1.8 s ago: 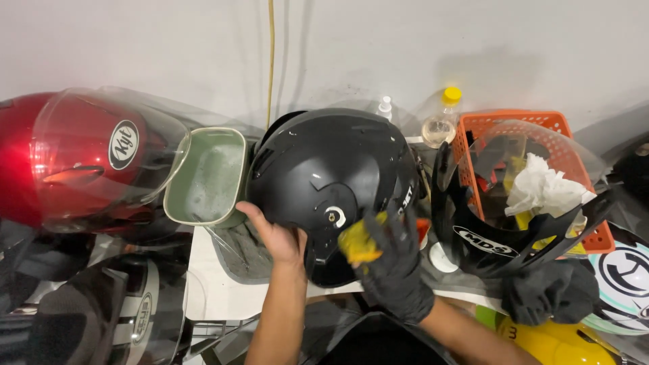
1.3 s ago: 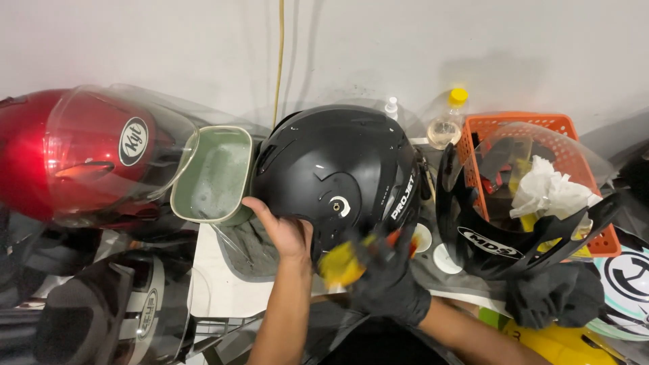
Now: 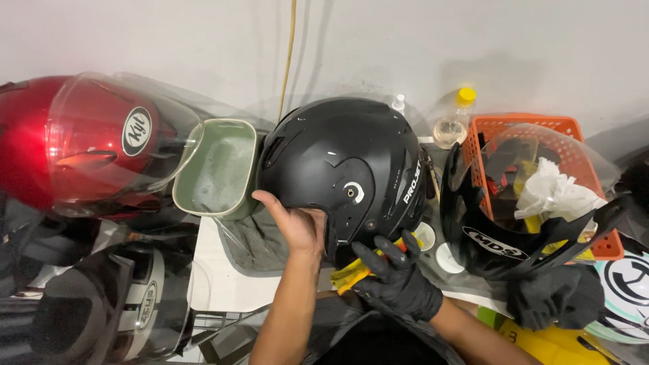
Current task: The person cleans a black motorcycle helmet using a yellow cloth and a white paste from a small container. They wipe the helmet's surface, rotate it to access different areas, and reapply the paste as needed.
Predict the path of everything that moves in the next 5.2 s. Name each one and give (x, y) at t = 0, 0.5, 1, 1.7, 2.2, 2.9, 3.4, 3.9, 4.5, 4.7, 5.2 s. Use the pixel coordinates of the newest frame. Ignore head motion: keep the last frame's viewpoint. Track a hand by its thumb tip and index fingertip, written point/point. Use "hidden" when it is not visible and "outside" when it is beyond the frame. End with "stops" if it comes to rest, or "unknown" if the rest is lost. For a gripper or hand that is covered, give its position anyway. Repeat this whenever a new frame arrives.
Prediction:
black MDS motorcycle helmet: (343, 177) (335, 181) (329, 176) (334, 179) (332, 178) (329, 182) (336, 185) (332, 196) (321, 191) (312, 177) (311, 177)
yellow and orange cloth: (360, 270) (410, 227) (401, 216) (354, 248) (377, 225) (367, 249) (363, 233) (430, 277) (460, 273) (472, 275) (455, 275)
left hand: (254, 195)/(301, 157) (245, 203)/(276, 163) (312, 213)/(308, 188) (321, 223)/(323, 196) (321, 229)/(322, 202) (319, 238)/(317, 209) (326, 247)/(326, 217) (299, 252)/(305, 221) (303, 238)/(296, 216) (318, 246)/(297, 223) (330, 254)/(296, 217)
right hand: (355, 289)/(351, 269) (397, 246)/(402, 229) (394, 226)/(405, 201) (349, 264)/(353, 254) (373, 242)/(373, 228) (362, 267)/(365, 240) (359, 248)/(358, 230) (445, 274)/(428, 234) (488, 261)/(466, 240) (501, 264)/(481, 241) (454, 263)/(452, 241)

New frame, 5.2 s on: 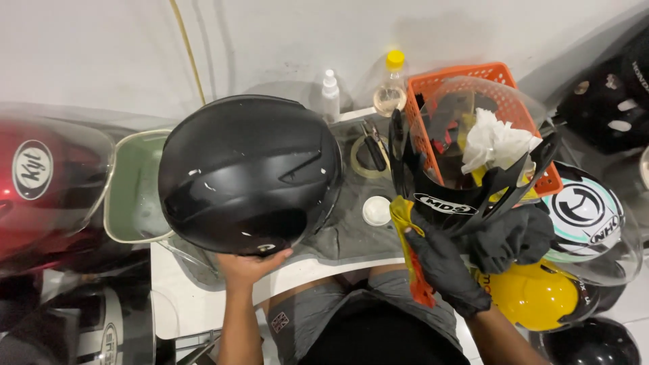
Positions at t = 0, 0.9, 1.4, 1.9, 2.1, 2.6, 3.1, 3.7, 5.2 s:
black MDS motorcycle helmet: (251, 175) (261, 185) (259, 187) (257, 188) (262, 186) (264, 183) (289, 184) (291, 188) (280, 182)
yellow and orange cloth: (412, 243) (394, 242) (406, 247) (425, 261) (426, 257) (426, 244) (412, 237) (372, 212) (355, 179)
left hand: (289, 250)/(245, 220) (285, 270)/(256, 247) (271, 275)/(228, 250) (241, 282)/(232, 242) (228, 269)/(226, 232) (184, 242)/(212, 209) (224, 236)/(253, 206) (225, 269)/(249, 263) (259, 155)/(268, 112)
right hand: (409, 232)/(405, 210) (388, 225)/(385, 210) (400, 230)/(397, 214) (431, 236)/(405, 249) (433, 236)/(399, 233) (443, 228)/(404, 214) (422, 222)/(390, 208) (389, 233)/(375, 209) (338, 226)/(346, 176)

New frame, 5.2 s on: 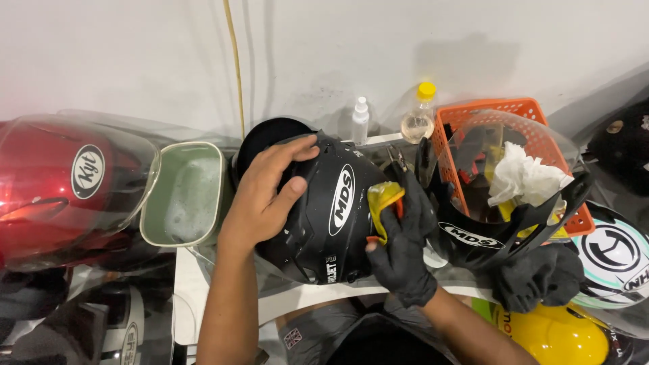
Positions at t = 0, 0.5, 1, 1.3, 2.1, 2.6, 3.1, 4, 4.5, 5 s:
black MDS motorcycle helmet: (319, 206) (323, 203) (322, 205) (323, 203) (324, 203) (327, 206) (326, 208) (326, 208) (320, 212) (308, 214)
yellow and orange cloth: (385, 206) (366, 237) (365, 241) (367, 237) (372, 233) (378, 217) (381, 190) (368, 203) (347, 212) (334, 218)
left hand: (304, 179)/(313, 139) (303, 175)/(313, 138) (302, 169)/(315, 139) (306, 171)/(318, 138) (299, 166)/(314, 140) (301, 163)/(318, 139) (300, 166)/(314, 138) (292, 170)/(316, 144) (275, 180)/(314, 141) (272, 182)/(312, 139)
right hand: (366, 251)/(377, 202) (340, 281)/(363, 226) (328, 290)/(355, 225) (333, 275)/(361, 221) (339, 289)/(359, 212) (343, 271)/(374, 208) (363, 223)/(384, 177) (335, 251)/(363, 194) (313, 272)/(343, 204) (304, 271)/(328, 202)

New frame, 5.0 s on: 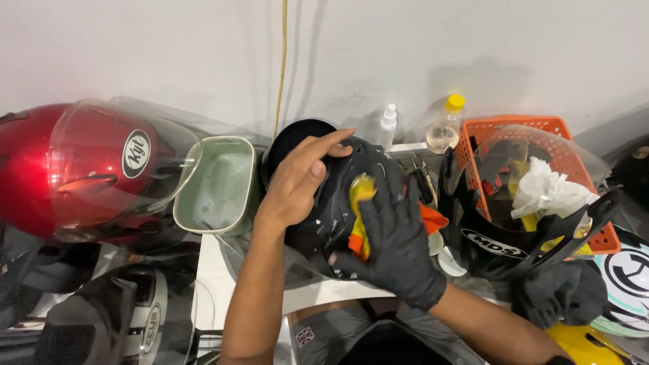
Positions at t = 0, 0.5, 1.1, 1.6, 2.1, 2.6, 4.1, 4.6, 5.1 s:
yellow and orange cloth: (362, 213) (347, 253) (365, 200) (369, 215) (365, 206) (356, 200) (367, 203) (353, 228) (368, 240)
left hand: (318, 166)/(351, 134) (316, 166)/(349, 133) (313, 162)/(347, 133) (314, 165)/(348, 133) (312, 169)/(345, 132) (310, 167)/(332, 117) stops
right hand: (329, 261)/(357, 197) (321, 306)/(328, 242) (350, 226)/(360, 183) (367, 229)/(360, 206) (365, 219)/(366, 183) (353, 209)/(349, 180) (366, 220)/(366, 197) (351, 243)/(354, 208) (363, 250)/(369, 221)

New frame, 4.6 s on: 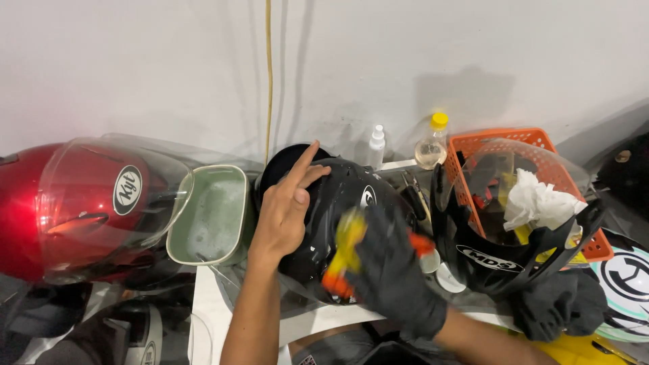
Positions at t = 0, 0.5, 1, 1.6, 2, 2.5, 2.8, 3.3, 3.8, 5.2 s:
yellow and orange cloth: (347, 252) (362, 263) (363, 269) (380, 222) (363, 264) (365, 242) (353, 197) (360, 204) (357, 198) (339, 226)
left hand: (301, 192)/(315, 144) (301, 187)/(315, 145) (301, 183)/(316, 146) (298, 180)/(315, 146) (298, 182)/(313, 148) (300, 180)/(315, 147) (301, 179)/(314, 145) (297, 185)/(313, 144) (298, 186)/(313, 144) (289, 183)/(312, 144)
right hand: (346, 268)/(346, 232) (358, 274)/(361, 245) (367, 282)/(356, 256) (376, 206)/(377, 192) (355, 263)/(355, 246) (360, 235)/(361, 227) (355, 210)/(344, 182) (347, 245)/(350, 184) (346, 234)/(347, 180) (329, 273)/(317, 218)

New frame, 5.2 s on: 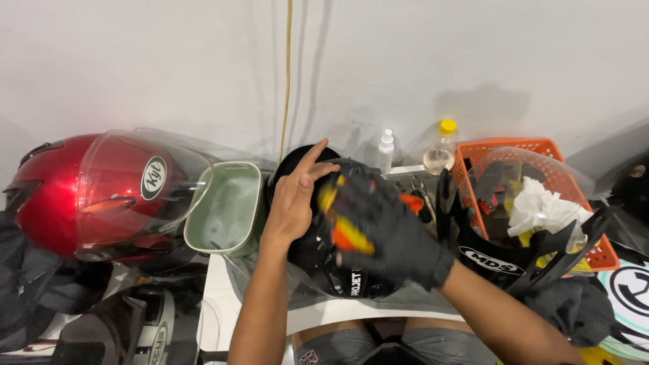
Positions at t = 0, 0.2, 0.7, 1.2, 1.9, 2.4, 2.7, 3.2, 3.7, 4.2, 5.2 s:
yellow and orange cloth: (346, 218) (352, 211) (372, 205) (360, 272) (374, 245) (394, 207) (394, 231) (392, 219) (367, 211) (354, 225) (355, 234)
right hand: (334, 262)/(326, 209) (336, 259)/(334, 189) (361, 234)/(365, 185) (330, 318)/(342, 276) (357, 282)/(356, 249) (381, 241)/(382, 209) (390, 250)/(393, 218) (373, 252)/(396, 202) (341, 252)/(362, 200) (334, 261)/(350, 212) (343, 259)/(352, 216)

